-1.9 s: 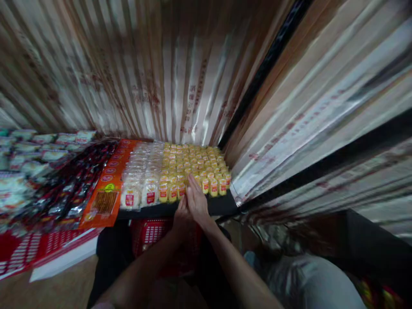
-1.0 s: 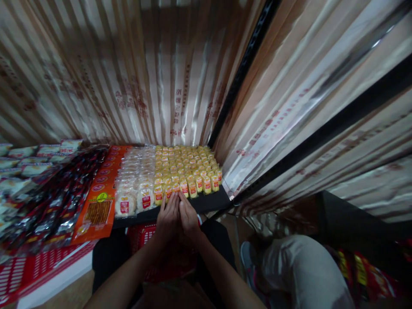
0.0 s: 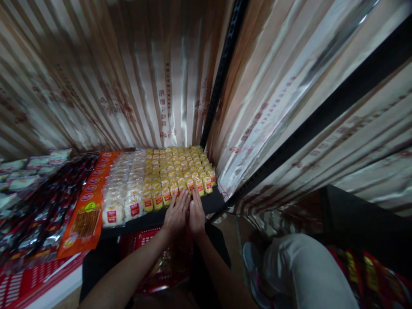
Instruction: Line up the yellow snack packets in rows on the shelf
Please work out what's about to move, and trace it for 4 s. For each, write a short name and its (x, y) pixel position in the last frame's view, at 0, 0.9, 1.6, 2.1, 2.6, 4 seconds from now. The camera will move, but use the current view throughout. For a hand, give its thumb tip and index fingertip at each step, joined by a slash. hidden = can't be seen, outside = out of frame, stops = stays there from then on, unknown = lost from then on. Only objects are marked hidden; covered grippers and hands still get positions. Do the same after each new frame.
left hand: (188, 211)/(189, 197) (189, 210)/(189, 196) (182, 182)/(183, 172) (183, 158)/(179, 155) (188, 159)/(184, 155) (199, 192)/(196, 174)
right hand: (192, 203)/(193, 190) (168, 164)/(172, 160) (195, 182)/(201, 169) (190, 188)/(208, 179) unknown

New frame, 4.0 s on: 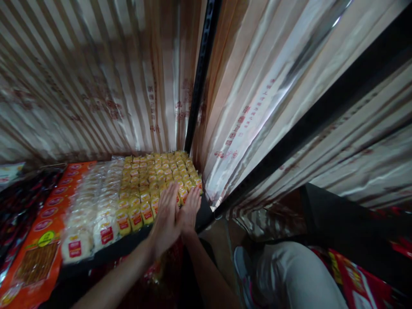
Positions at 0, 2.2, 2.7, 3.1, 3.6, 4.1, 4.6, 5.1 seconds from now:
yellow snack packet: hidden hidden hidden (139, 268) (140, 262) (145, 241) (172, 215) (177, 205)

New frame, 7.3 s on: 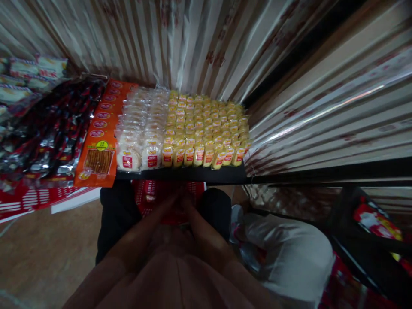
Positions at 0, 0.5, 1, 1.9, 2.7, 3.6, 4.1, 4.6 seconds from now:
yellow snack packet: hidden hidden hidden (205, 187) (241, 158) (251, 154) (250, 153) (247, 152)

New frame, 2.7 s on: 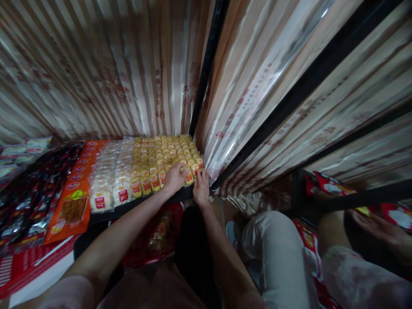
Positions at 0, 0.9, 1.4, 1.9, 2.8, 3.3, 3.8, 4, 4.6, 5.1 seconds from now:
yellow snack packet: hidden hidden hidden hidden hidden hidden hidden hidden (182, 192) (201, 176)
left hand: (187, 171)/(186, 166) (204, 164)/(204, 162) (203, 165)/(202, 164) (195, 182)/(200, 181) unknown
right hand: (197, 181)/(197, 170) (190, 183)/(191, 175) (198, 184)/(200, 174) (197, 187)/(197, 178) unknown

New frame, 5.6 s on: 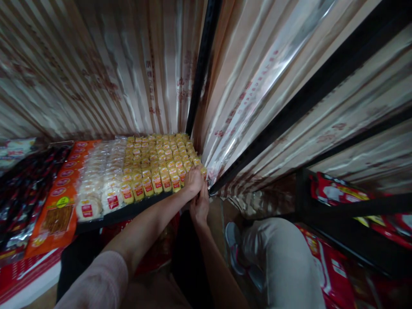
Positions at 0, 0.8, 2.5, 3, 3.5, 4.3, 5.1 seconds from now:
yellow snack packet: hidden hidden hidden hidden hidden (167, 207) (195, 178)
left hand: (202, 174)/(202, 170) (199, 185)/(202, 179) unknown

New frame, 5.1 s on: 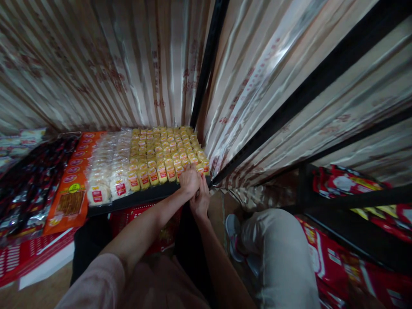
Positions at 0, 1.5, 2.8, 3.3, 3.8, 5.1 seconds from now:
yellow snack packet: hidden hidden hidden hidden (148, 218) (186, 181)
left hand: (199, 172)/(196, 166) (198, 187)/(201, 181) (153, 237)/(156, 238) (154, 235)/(157, 226) (147, 220)/(150, 214) (185, 185)/(183, 178)
right hand: (195, 190)/(200, 176) (192, 189)/(192, 179) (154, 235)/(152, 233) unknown

